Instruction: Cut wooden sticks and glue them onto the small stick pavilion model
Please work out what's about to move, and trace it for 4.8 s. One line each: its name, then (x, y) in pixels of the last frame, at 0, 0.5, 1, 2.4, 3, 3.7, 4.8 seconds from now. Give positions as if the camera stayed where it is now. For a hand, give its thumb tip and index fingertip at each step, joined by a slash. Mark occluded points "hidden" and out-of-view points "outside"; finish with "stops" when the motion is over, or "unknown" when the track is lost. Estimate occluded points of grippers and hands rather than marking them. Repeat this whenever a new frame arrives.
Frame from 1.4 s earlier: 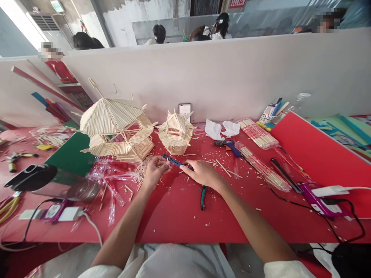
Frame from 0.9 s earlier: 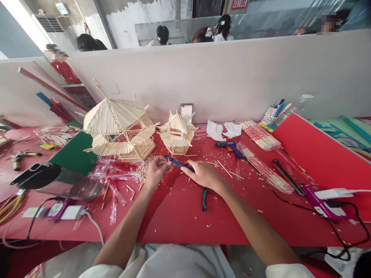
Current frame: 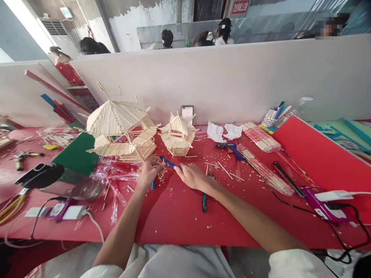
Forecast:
blue-handled cutters: (173, 165) (189, 168) (215, 157) (218, 157) stops
short wooden stick: (160, 161) (159, 165) (169, 161) (174, 152) stops
left hand: (168, 163)/(161, 161) (162, 161)/(159, 160) (170, 160)/(167, 160) (174, 152)/(173, 150) stops
right hand: (175, 168)/(180, 173) (189, 170)/(199, 173) (214, 160)/(223, 157) (182, 159)/(179, 147) (186, 158)/(181, 145) (187, 157)/(182, 145) (192, 160)/(187, 154)

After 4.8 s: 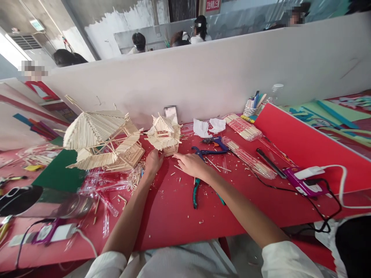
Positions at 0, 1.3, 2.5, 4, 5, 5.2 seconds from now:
blue-handled cutters: (202, 154) (202, 154) (202, 154) (202, 154) (202, 155) (195, 160)
short wooden stick: (164, 155) (177, 163) (177, 165) (177, 170) (172, 158) (173, 157)
left hand: (163, 153)/(160, 154) (178, 165)/(178, 162) (178, 166)/(179, 163) (179, 173)/(179, 174) (171, 162)/(171, 163) (173, 161)/(173, 162)
right hand: (178, 160)/(174, 155) (178, 168)/(179, 165) (176, 169)/(182, 166) (176, 172)/(177, 172) (203, 158)/(204, 155) (198, 160)/(197, 163)

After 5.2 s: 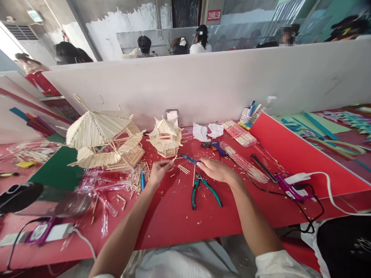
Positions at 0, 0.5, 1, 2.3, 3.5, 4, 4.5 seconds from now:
blue-handled cutters: (195, 162) (186, 164) stops
right hand: (198, 163)/(196, 165) (189, 165)/(189, 170) stops

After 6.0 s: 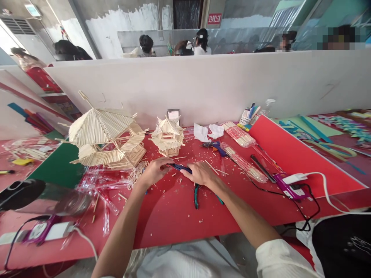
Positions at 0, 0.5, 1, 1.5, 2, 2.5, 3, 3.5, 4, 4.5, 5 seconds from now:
blue-handled cutters: (184, 168) (182, 168) (182, 168) (185, 166) (189, 161) (189, 161) (185, 163) stops
short wooden stick: (171, 165) (170, 166) (169, 165) (170, 164) (168, 162) (166, 161) (165, 160) (165, 159) (166, 159) stops
left hand: (172, 167)/(176, 163) (171, 168)/(175, 164) (171, 168)/(173, 164) (168, 167)/(171, 163) (147, 169)/(153, 161) (146, 167)/(149, 166) (168, 160)/(167, 159) (171, 159)/(168, 159) stops
right hand: (182, 170)/(188, 172) (181, 171)/(189, 173) (180, 171)/(189, 173) (183, 169)/(191, 169) (190, 162)/(197, 165) (190, 163)/(197, 165) (187, 164)/(195, 172) (184, 165)/(191, 173) (184, 166)/(191, 172) (185, 165)/(193, 171) (186, 166)/(195, 173)

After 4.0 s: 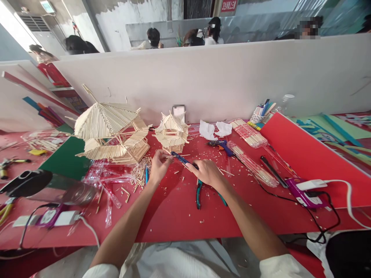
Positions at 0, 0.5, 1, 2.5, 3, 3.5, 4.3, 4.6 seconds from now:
blue-handled cutters: (185, 161) (186, 161) (187, 161) (187, 163) (172, 164) (172, 165) (189, 161) (186, 160)
short wooden stick: (168, 156) (169, 157) (171, 157) (172, 157) (159, 161) (154, 161) (173, 158) (174, 158)
left hand: (174, 156)/(168, 156) (175, 157)/(168, 155) (175, 157)/(168, 156) (175, 159)/(170, 158) (163, 164)/(158, 160) (157, 160)/(154, 159) (176, 160)/(171, 155) (177, 161)/(173, 160)
right hand: (186, 164)/(194, 171) (188, 164)/(196, 170) (188, 164)/(198, 172) (189, 165)/(200, 174) (174, 163)/(186, 173) (174, 165)/(188, 174) (191, 161)/(198, 172) (189, 162)/(196, 170)

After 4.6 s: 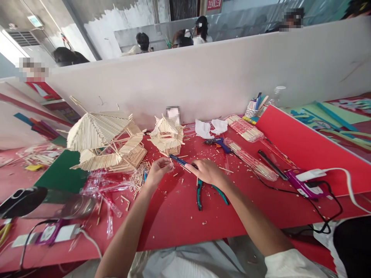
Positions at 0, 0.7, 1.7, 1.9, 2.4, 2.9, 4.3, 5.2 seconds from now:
blue-handled cutters: (184, 162) (181, 164) (180, 164) (180, 163) (179, 164) (165, 169) (205, 154) (205, 154)
short wooden stick: (171, 161) (171, 161) (171, 161) (171, 161) (170, 161) (157, 167) (169, 161) (165, 154)
left hand: (174, 164)/(170, 163) (174, 163)/(167, 161) (174, 165)/(167, 159) (174, 164)/(168, 159) (173, 165)/(166, 159) (162, 172)/(156, 160) (168, 159)/(166, 160) (167, 155)/(164, 154)
right hand: (186, 164)/(195, 172) (184, 165)/(192, 172) (183, 165)/(192, 172) (183, 165)/(192, 172) (182, 166)/(189, 173) (169, 169)/(179, 179) (186, 167)/(181, 158) (173, 165)/(167, 147)

